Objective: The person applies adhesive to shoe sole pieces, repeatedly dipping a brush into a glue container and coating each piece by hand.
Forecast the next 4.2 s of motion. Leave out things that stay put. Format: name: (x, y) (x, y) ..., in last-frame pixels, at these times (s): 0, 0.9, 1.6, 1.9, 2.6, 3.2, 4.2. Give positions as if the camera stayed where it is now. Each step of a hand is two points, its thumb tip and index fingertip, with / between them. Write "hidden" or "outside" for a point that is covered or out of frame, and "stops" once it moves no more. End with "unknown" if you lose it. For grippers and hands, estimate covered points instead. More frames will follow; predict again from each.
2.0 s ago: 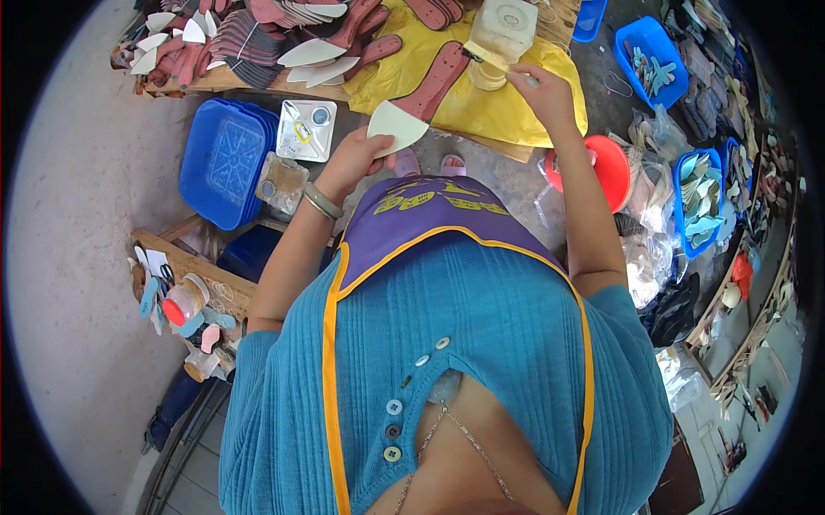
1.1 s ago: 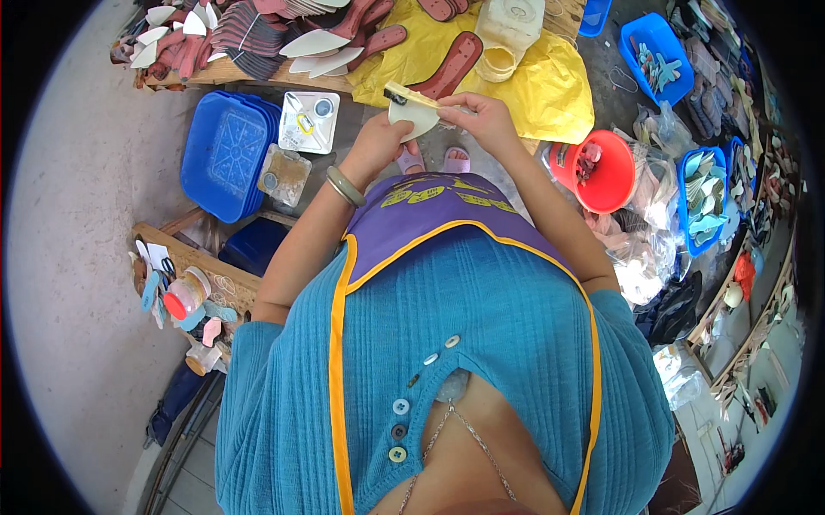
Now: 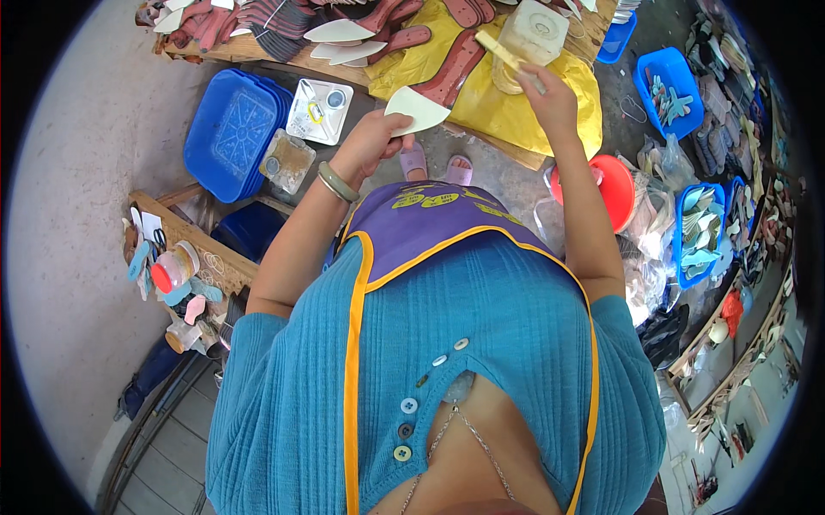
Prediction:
yellow-handled glue brush: (505, 55) (506, 98) (553, 105) (560, 101) (567, 121) (579, 156) (527, 83)
red sole with white toe: (442, 85) (411, 15) outside stops
red sole with white toe: (460, 12) (460, 12) (460, 12) (460, 12) (460, 12) (460, 12) (420, 81)
left hand: (407, 120)/(413, 128) (404, 50)/(411, 63) (393, 13)/(401, 17) (418, 5)/(419, 19) (463, 14)/(448, 15) outside (413, 87)/(414, 78)
right hand: (518, 80)/(522, 72) (527, 118)/(516, 114) (569, 125)/(560, 118) (573, 124)/(564, 116) (576, 147)/(569, 134) (581, 176)/(577, 163) (532, 93)/(536, 92)

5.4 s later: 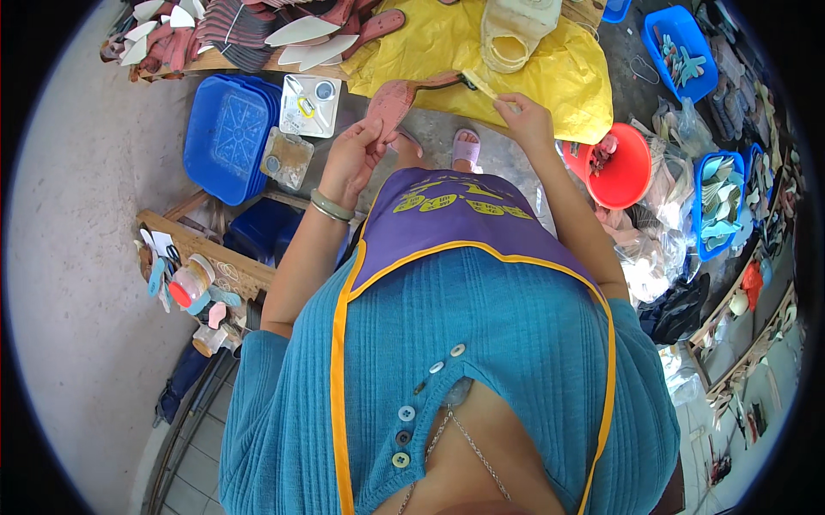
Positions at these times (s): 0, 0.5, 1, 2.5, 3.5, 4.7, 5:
yellow-handled glue brush: (485, 89) (455, 83) (460, 80) (515, 53) (489, 72) (414, 99) (432, 83)
red sole with white toe: (404, 98) (415, 100) (413, 99) (418, 69) (424, 74) (425, 82) (417, 91)
left hand: (378, 120)/(385, 119) (386, 120)/(388, 109) (386, 121)/(376, 98) (389, 108)/(400, 109) (388, 115)/(399, 119) (388, 128)/(398, 132) (384, 131)/(394, 134)
right hand: (495, 103)/(500, 99) (473, 96)/(477, 92) (473, 93)/(478, 90) (529, 68)/(534, 64) (508, 95)/(511, 84) (440, 114)/(439, 103) (452, 100)/(453, 90)

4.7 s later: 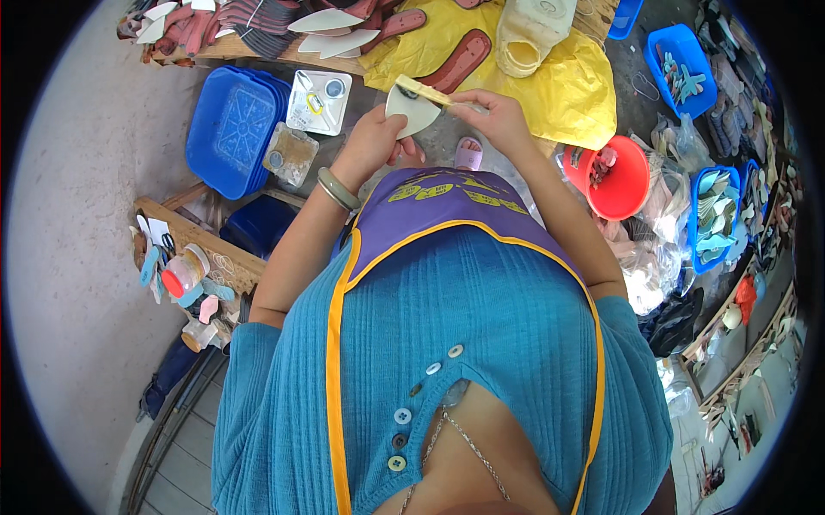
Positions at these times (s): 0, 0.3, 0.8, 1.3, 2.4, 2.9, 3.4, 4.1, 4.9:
yellow-handled glue brush: (431, 94) (449, 80) (506, 63) (469, 111) (539, 74) (546, 77) (544, 76) (566, 101) (535, 73)
red sole with white toe: (440, 81) (431, 89) (433, 93) (438, 77) outside outside outside stops
left hand: (405, 118)/(414, 124) (401, 121)/(409, 126) (398, 124)/(404, 133) (406, 110)/(411, 120) outside outside outside/(339, 0) outside outside
right hand: (456, 110)/(455, 99) (467, 97)/(468, 88) (519, 83)/(523, 76) (495, 127)/(492, 120) (552, 99)/(553, 95) (554, 103)/(556, 97) (551, 100)/(555, 96) (567, 125)/(572, 119) (545, 91)/(548, 87)

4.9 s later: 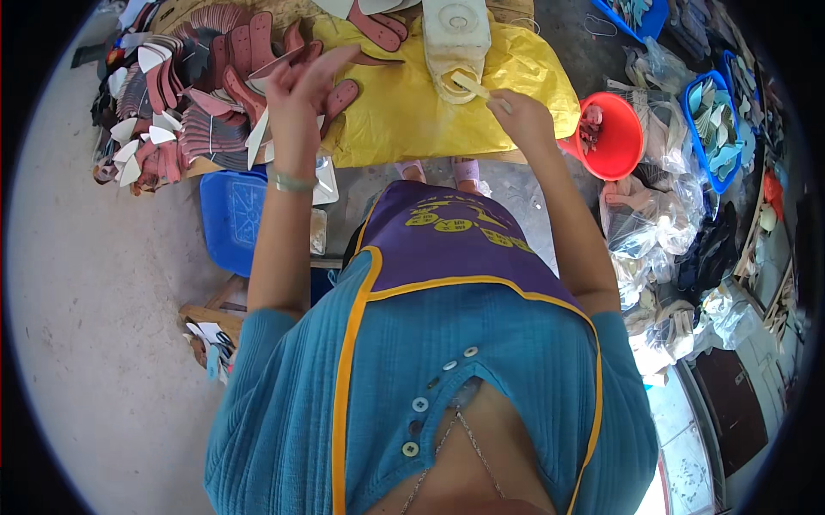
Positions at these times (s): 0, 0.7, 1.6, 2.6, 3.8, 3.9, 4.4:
yellow-handled glue brush: (476, 89) (483, 115) (454, 107) (459, 111) (447, 141) (451, 122) (447, 93)
red sole with white toe: (335, 64) (403, 162) (395, 159) (395, 150) (398, 140) (398, 146) (405, 161)
left hand: (315, 69)/(308, 60) (393, 189)/(396, 175) (377, 189)/(381, 182) (383, 185)/(358, 166) (377, 176)/(390, 174) (376, 182)/(388, 178) (377, 196)/(389, 193)
right hand: (491, 104)/(494, 96) (501, 127)/(502, 115) (463, 116)/(468, 108) (470, 122)/(473, 115) (469, 156)/(467, 145) (475, 137)/(474, 125) (470, 108)/(470, 94)

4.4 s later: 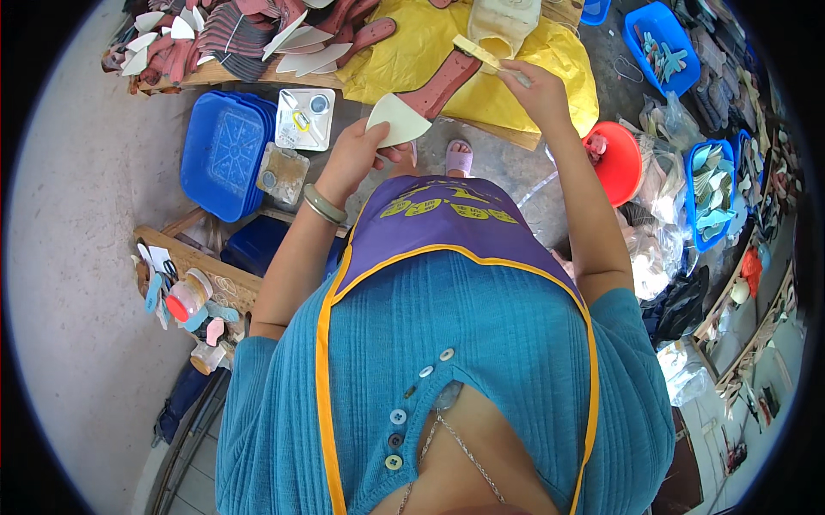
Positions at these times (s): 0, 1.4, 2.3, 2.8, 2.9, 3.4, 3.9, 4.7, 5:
yellow-handled glue brush: (485, 57) (461, 75) (464, 51) (497, 68) (504, 68) (521, 90) (515, 77) (514, 66) (503, 57)
red sole with white toe: (427, 98) (410, 78) outside outside stops
red sole with white toe: hidden outside outside outside outside outside (390, 66) (448, 30) (410, 51)
left hand: (385, 125)/(397, 129) (375, 105)/(390, 110) (310, 34)/(320, 30) outside outside (438, 13)/(435, 13) (399, 37)/(409, 26) (444, 89)/(434, 73) (391, 85)/(395, 76)
right hand: (502, 76)/(505, 66) (479, 97)/(480, 87) (491, 69)/(485, 63) (513, 92)/(511, 86) (519, 93)/(517, 87) (534, 117)/(533, 111) (532, 104)/(531, 97) (524, 82)/(529, 77) (512, 69)/(519, 65)

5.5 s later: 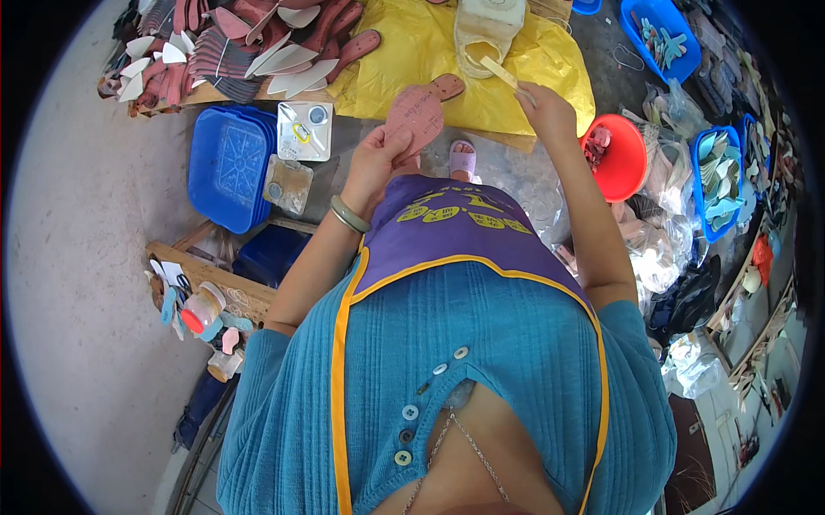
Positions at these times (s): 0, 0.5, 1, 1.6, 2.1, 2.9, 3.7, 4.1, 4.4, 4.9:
yellow-handled glue brush: (504, 75) (443, 108) (472, 82) (413, 103) (470, 83) (494, 61) (490, 102) (472, 77) (485, 51) (443, 92)
red sole with white toe: (420, 112) (404, 113) (397, 107) (402, 109) (400, 104) (390, 87) (408, 79) (408, 94) (402, 112) (416, 109)
left hand: (402, 130)/(408, 128) (390, 133)/(397, 130) (377, 132)/(383, 129) (384, 130)/(382, 116) (381, 130)/(378, 120) (373, 122)/(376, 126) (391, 113)/(402, 116) (380, 129)/(389, 132) (371, 146)/(381, 145) (394, 139)/(402, 139)
right hand: (516, 97)/(521, 86) (471, 126)/(468, 116) (482, 94)/(486, 90) (438, 113)/(438, 105) (478, 98)/(483, 94) (505, 76)/(509, 68) (509, 124)/(511, 115) (493, 98)/(495, 88) (506, 69)/(509, 61) (470, 109)/(470, 97)

